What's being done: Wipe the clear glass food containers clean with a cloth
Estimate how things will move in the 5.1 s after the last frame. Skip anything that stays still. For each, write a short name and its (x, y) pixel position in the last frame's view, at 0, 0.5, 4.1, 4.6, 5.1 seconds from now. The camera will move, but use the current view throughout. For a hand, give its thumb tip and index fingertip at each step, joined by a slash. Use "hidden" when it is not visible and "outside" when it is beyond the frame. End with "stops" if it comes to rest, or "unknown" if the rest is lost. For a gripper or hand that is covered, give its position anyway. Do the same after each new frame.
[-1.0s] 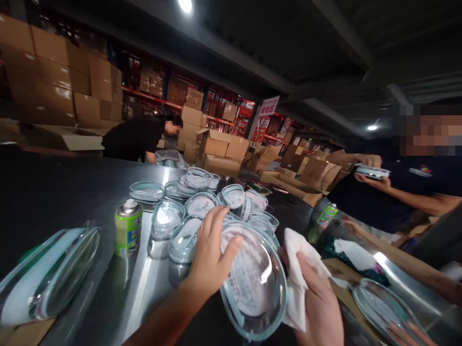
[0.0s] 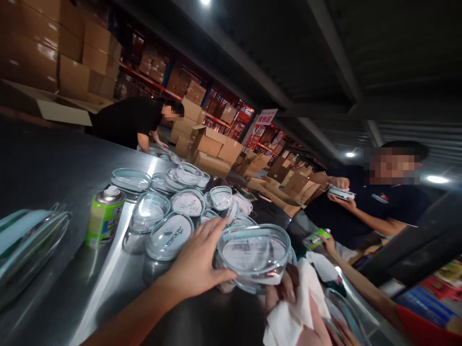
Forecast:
clear oval container with pale blue rim: (254, 256) (262, 251) (263, 298) (253, 286) (215, 221)
white wiping cloth: (297, 308) (287, 313) hidden hidden (232, 292)
left hand: (231, 276)/(234, 227) (245, 261)/(234, 270) (231, 239)/(233, 257) (227, 236)/(230, 255) (187, 200)/(192, 213)

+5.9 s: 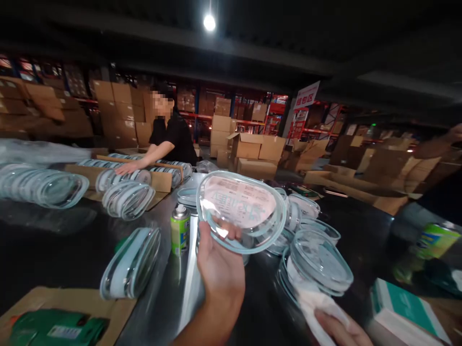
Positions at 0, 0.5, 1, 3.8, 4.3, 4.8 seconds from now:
clear oval container with pale blue rim: (241, 211) (252, 218) (263, 224) (283, 247) (284, 250) (260, 235)
white wiping cloth: hidden hidden (323, 318) hidden hidden outside

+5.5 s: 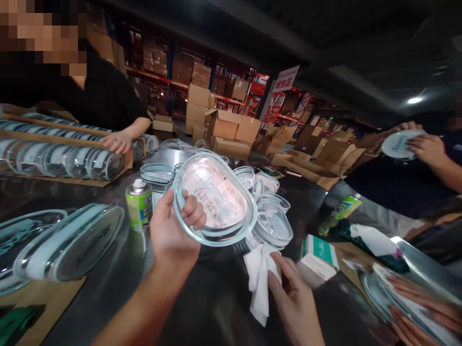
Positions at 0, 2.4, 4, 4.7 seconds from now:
clear oval container with pale blue rim: (214, 199) (226, 203) (15, 171) outside
white wiping cloth: (261, 277) hidden hidden (144, 175)
left hand: (173, 193)/(184, 198) (187, 191)/(194, 198) outside unknown

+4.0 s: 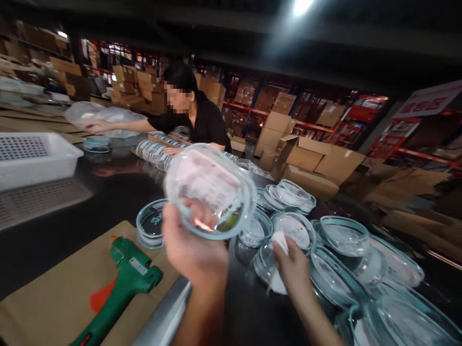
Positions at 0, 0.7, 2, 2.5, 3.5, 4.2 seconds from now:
clear oval container with pale blue rim: (210, 191) (161, 189) (175, 188) (236, 194) outside outside
white wiping cloth: hidden (240, 199) hidden (288, 257) outside outside
left hand: (175, 208)/(194, 211) (118, 209)/(134, 214) (130, 204)/(149, 217) (196, 191)/(208, 201) (332, 261)/(362, 306) (383, 281)/(388, 334)

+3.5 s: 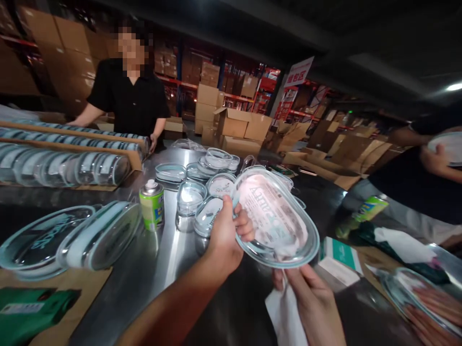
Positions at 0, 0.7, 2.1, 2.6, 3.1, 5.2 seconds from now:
clear oval container with pale blue rim: (275, 218) (283, 233) (297, 271) (304, 273) (305, 260) (296, 246)
white wiping cloth: (286, 315) (282, 299) (272, 297) (282, 283) (293, 310) (294, 324)
left hand: (225, 193)/(237, 212) (244, 191)/(251, 220) (262, 210)/(261, 239) (262, 213)/(278, 240) (263, 209)/(276, 241) (250, 215)/(261, 243)
right hand: (281, 259)/(280, 275) (280, 266)/(273, 272) (270, 283)/(271, 273) (278, 279)/(278, 275) (287, 281)/(274, 277) (313, 297)/(305, 285)

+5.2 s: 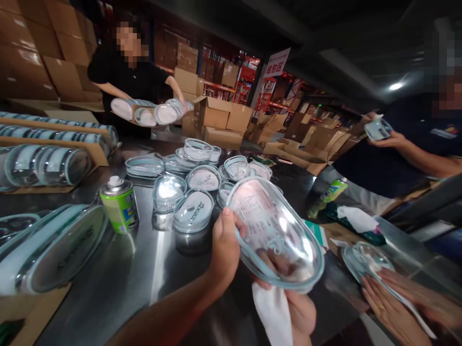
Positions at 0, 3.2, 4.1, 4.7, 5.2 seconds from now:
clear oval container with pale blue rim: (274, 234) (276, 258) (237, 236) (243, 251) (242, 251)
white wiping cloth: (273, 309) hidden (319, 278) (296, 235) (288, 223)
left hand: (230, 207)/(241, 234) (248, 211)/(247, 239) (222, 180)/(213, 209) (230, 189)/(220, 218) (231, 189)/(223, 216)

